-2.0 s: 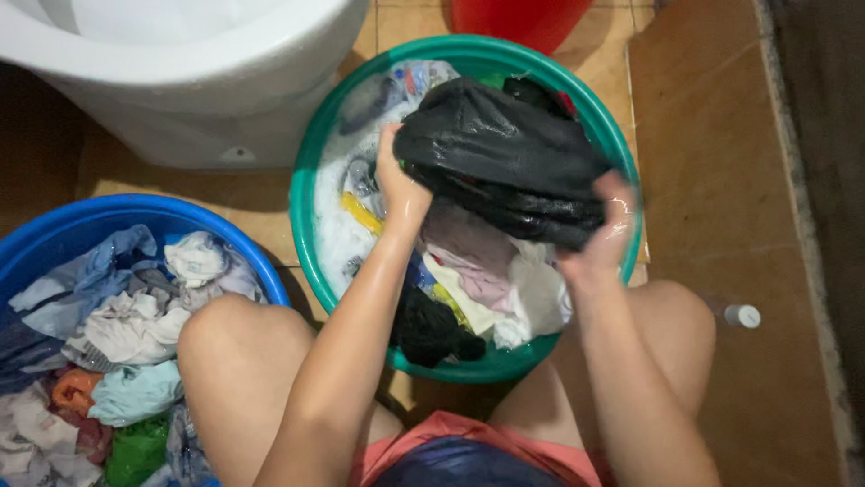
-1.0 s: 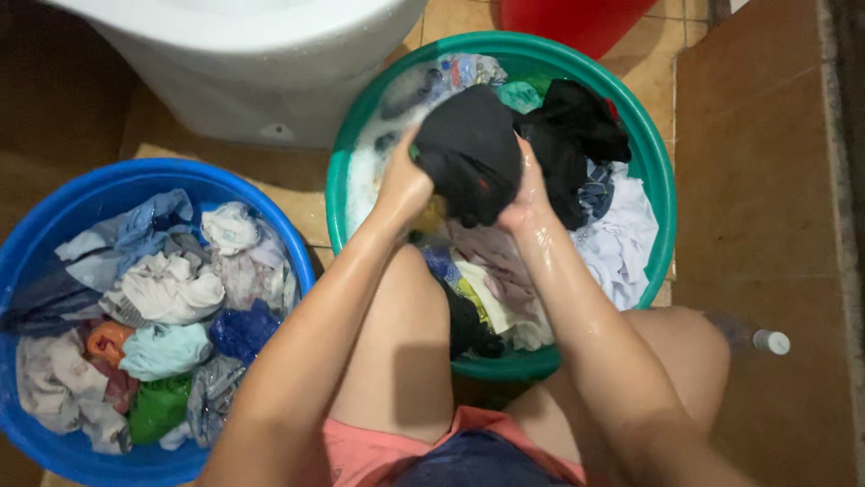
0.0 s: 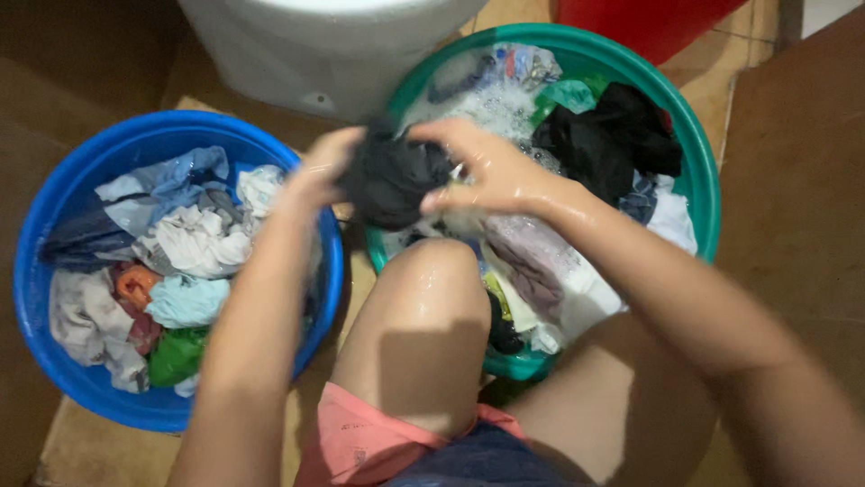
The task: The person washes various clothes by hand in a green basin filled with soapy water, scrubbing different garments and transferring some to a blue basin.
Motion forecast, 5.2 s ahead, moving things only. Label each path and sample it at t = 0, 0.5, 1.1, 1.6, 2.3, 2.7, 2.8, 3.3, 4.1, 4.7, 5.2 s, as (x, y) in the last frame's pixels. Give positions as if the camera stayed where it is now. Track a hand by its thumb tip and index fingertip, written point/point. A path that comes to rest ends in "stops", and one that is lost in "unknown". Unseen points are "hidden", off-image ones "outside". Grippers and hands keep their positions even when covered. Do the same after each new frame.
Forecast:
black garment with green logo: (392, 176) (244, 222) stops
pink underwear with red waistband: (527, 264) (541, 220) (519, 174) (568, 182) (555, 160) (505, 188) (503, 201) (576, 136) (552, 126) (494, 129) (421, 150)
left hand: (365, 137)/(384, 148) (370, 150)/(349, 129) (520, 159)/(513, 156) (551, 159)/(545, 135) (494, 141)/(493, 133) (476, 185)/(485, 160) (470, 200)/(480, 177) (539, 179)/(537, 110) (479, 154)/(491, 137) (478, 89)/(495, 96) (423, 128)/(434, 136)
right hand: (441, 198)/(436, 141) (561, 178)/(547, 174) (510, 205)/(513, 196) (629, 147)/(621, 143) (623, 124)/(613, 123) (542, 203)/(541, 187) (517, 220)/(525, 192) (592, 108)/(583, 100) (606, 129)/(575, 107) (527, 98)/(514, 103) (435, 180)/(437, 140)

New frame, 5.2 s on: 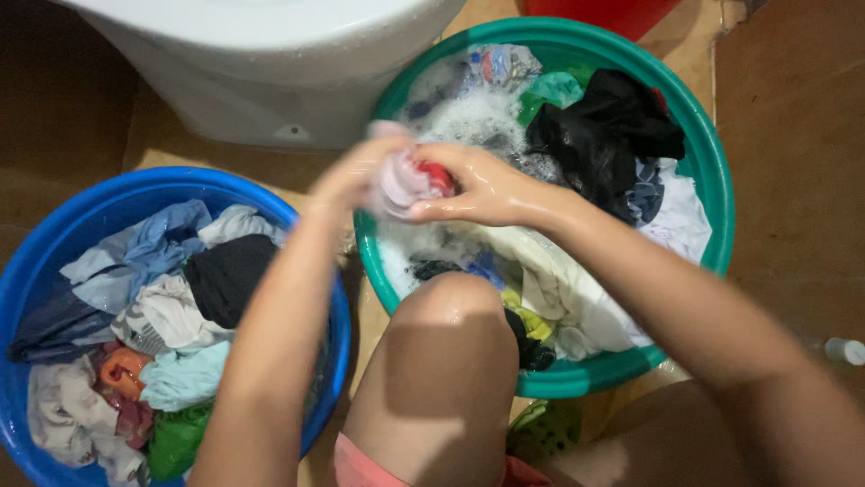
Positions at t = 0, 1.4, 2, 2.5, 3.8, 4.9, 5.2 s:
pink underwear with red waistband: (408, 180) (278, 269) stops
cream garment: (541, 273) (455, 139) (465, 200) (512, 149) (213, 229) stops
mustard yellow garment: (447, 192) (447, 192) (447, 192) (447, 192) (447, 192) (452, 144) (459, 178)
left hand: (406, 154)/(418, 160) (458, 134)/(463, 137) (450, 216)/(453, 182) (511, 160)/(502, 120) (276, 252)/(233, 239) (386, 165)/(386, 163) (453, 205)/(435, 167)
right hand: (429, 217)/(425, 172) (421, 151)/(437, 141) (483, 199)/(490, 189) (560, 140)/(523, 146) (331, 241)/(316, 213) (497, 133)/(491, 120) (458, 204)/(462, 189)

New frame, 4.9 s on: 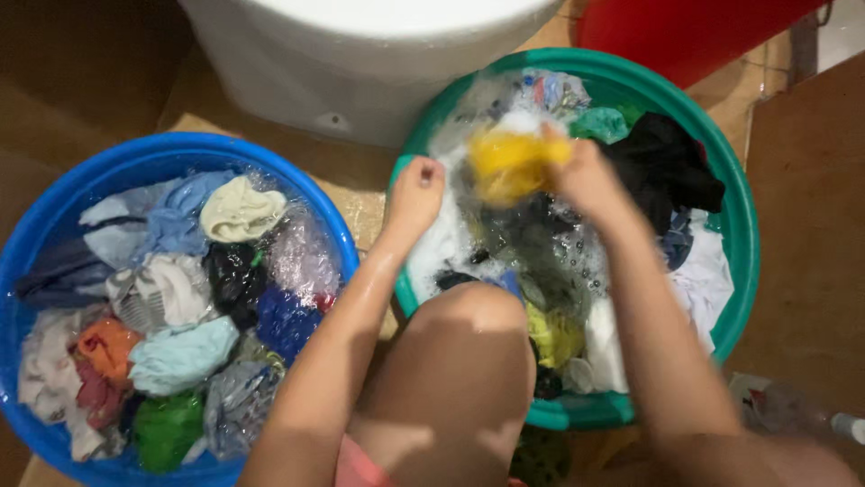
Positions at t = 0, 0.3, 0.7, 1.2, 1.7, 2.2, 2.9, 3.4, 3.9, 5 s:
mustard yellow garment: (514, 162) (507, 195) (612, 157) (553, 125) (410, 220) (271, 273) stops
small white garment: hidden hidden hidden hidden hidden hidden (493, 198) (605, 164) (519, 195) (621, 137)
left hand: (440, 171)/(439, 169) (495, 221)/(483, 181) (594, 182)/(581, 117) (535, 101)/(542, 102) (399, 160)/(406, 178) (419, 215)/(412, 191) (470, 232)/(482, 202) (496, 180)/(497, 160) (484, 242)/(493, 208) (529, 218)/(522, 160)
right hand: (554, 158)/(549, 144) (494, 220)/(500, 206) (622, 162)/(590, 140) (584, 100)/(567, 127) (435, 218)/(438, 205) (476, 223)/(483, 216) (505, 224)/(508, 215) (705, 143)/(699, 137) (572, 169)/(564, 169) (647, 162)/(659, 122)

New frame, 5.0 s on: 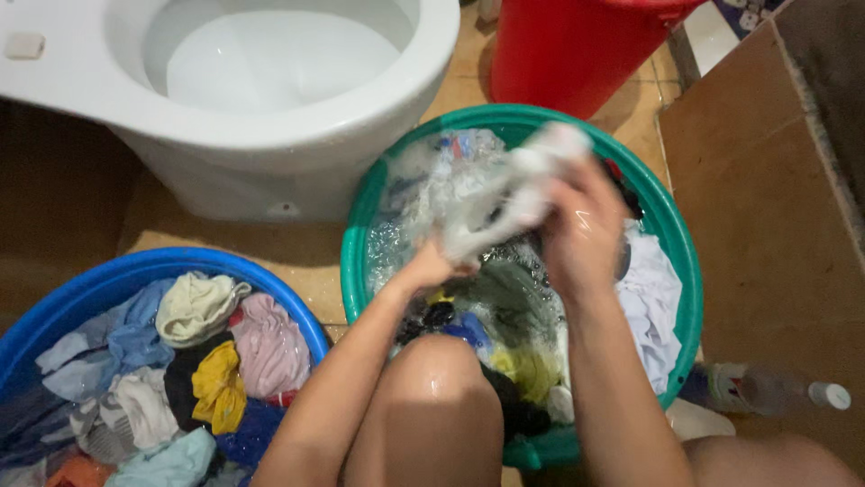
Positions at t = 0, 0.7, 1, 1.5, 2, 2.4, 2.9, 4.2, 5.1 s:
small white garment: (507, 192) (432, 220) (440, 225) (359, 295) (277, 347) stops
olive green underwear: (514, 298) hidden hidden hidden (499, 263) (450, 273) (482, 231) (526, 266) (473, 242)
left hand: (469, 267)/(450, 215) (448, 207)/(432, 190) (427, 195)/(438, 191) (369, 268)/(359, 271) (452, 302)/(448, 259) (423, 271)/(414, 255) (438, 238)/(430, 218) (452, 228)/(449, 226) (394, 262)/(404, 232)
right hand: (542, 205)/(542, 168) (475, 220)/(424, 236) (457, 195)/(453, 196) (431, 292)/(426, 252) (530, 203)/(530, 200) (466, 287)/(471, 260) (523, 183)/(515, 191) (553, 233)/(535, 218) (520, 211)/(498, 204)

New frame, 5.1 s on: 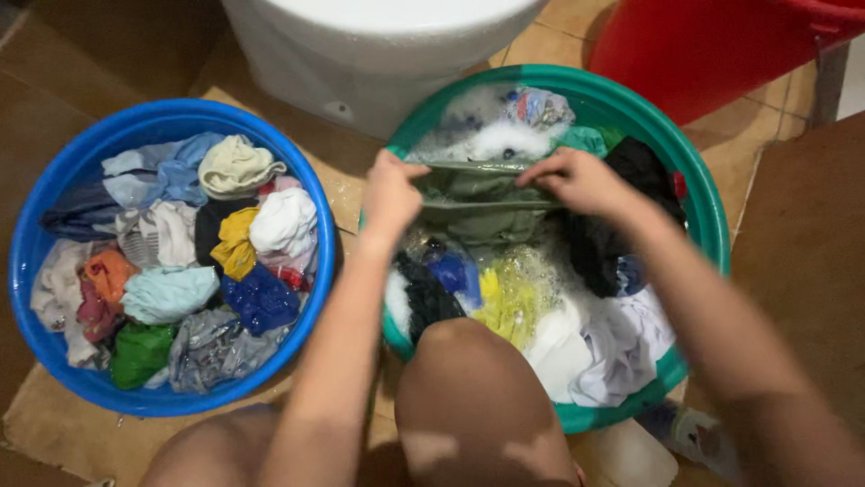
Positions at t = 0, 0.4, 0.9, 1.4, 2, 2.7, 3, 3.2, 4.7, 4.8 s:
olive green underwear: (480, 200) (460, 228) (464, 212) (533, 199) (475, 233) (427, 224) (273, 181) (251, 183) stops
black underwear: (427, 298) (427, 298) (427, 298) (427, 298) (427, 298) (427, 298) (427, 298) (423, 306) (486, 172) (468, 190)
left hand: (405, 194)/(426, 170) (437, 240)/(443, 221) (441, 197)/(429, 173) (489, 221)/(499, 191) (474, 191)/(472, 180) (423, 188)/(429, 193) (212, 212)/(248, 178) (262, 234)/(271, 227) (396, 160)/(393, 152) (413, 180)/(406, 167)
right hand: (537, 189)/(519, 174) (469, 252)/(471, 231) (478, 221)/(477, 200) (590, 193)/(582, 184) (511, 209)/(475, 210) (410, 233)/(415, 215) (377, 229)/(384, 190) (433, 316)/(409, 274) (557, 115)/(552, 115) (518, 152)/(516, 150)

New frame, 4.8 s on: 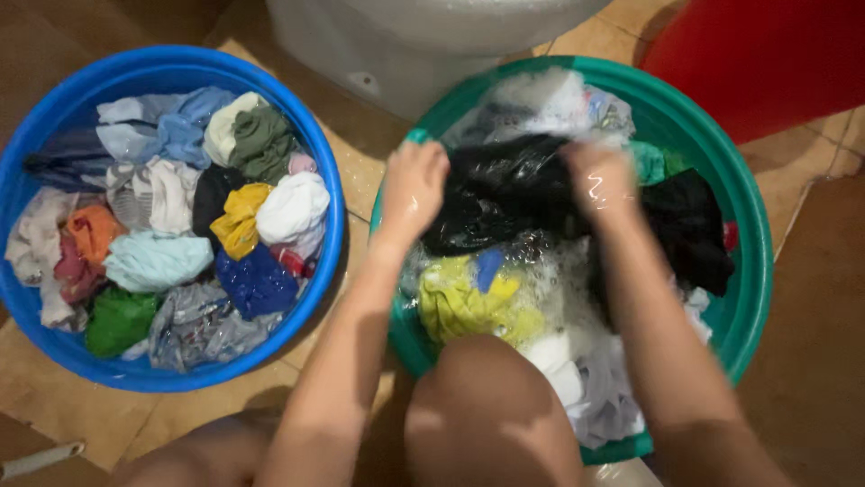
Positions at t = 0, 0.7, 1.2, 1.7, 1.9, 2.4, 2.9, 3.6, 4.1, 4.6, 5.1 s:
black underwear: (503, 189) (535, 173) (494, 190) (539, 180) (524, 199) (484, 190) (557, 188) (535, 218) (530, 206) (474, 255) (206, 169)
left hand: (446, 172)/(439, 156) (415, 172)/(418, 139) (463, 215)/(471, 194) (390, 168)/(416, 150) (360, 163)/(388, 142) (472, 228)/(478, 206) (542, 231)/(527, 158) (519, 198)/(520, 173) (523, 166)/(516, 160) (488, 180)/(504, 191) (249, 233)/(278, 214)
right hand: (566, 156)/(563, 153) (667, 100)/(635, 113) (498, 221)/(513, 217) (667, 155)/(657, 154) (682, 151)/(678, 148) (495, 236)/(506, 238) (578, 168)/(571, 167) (603, 200)/(564, 185) (585, 185)/(536, 181) (468, 285)/(464, 260) (448, 214)/(471, 180)

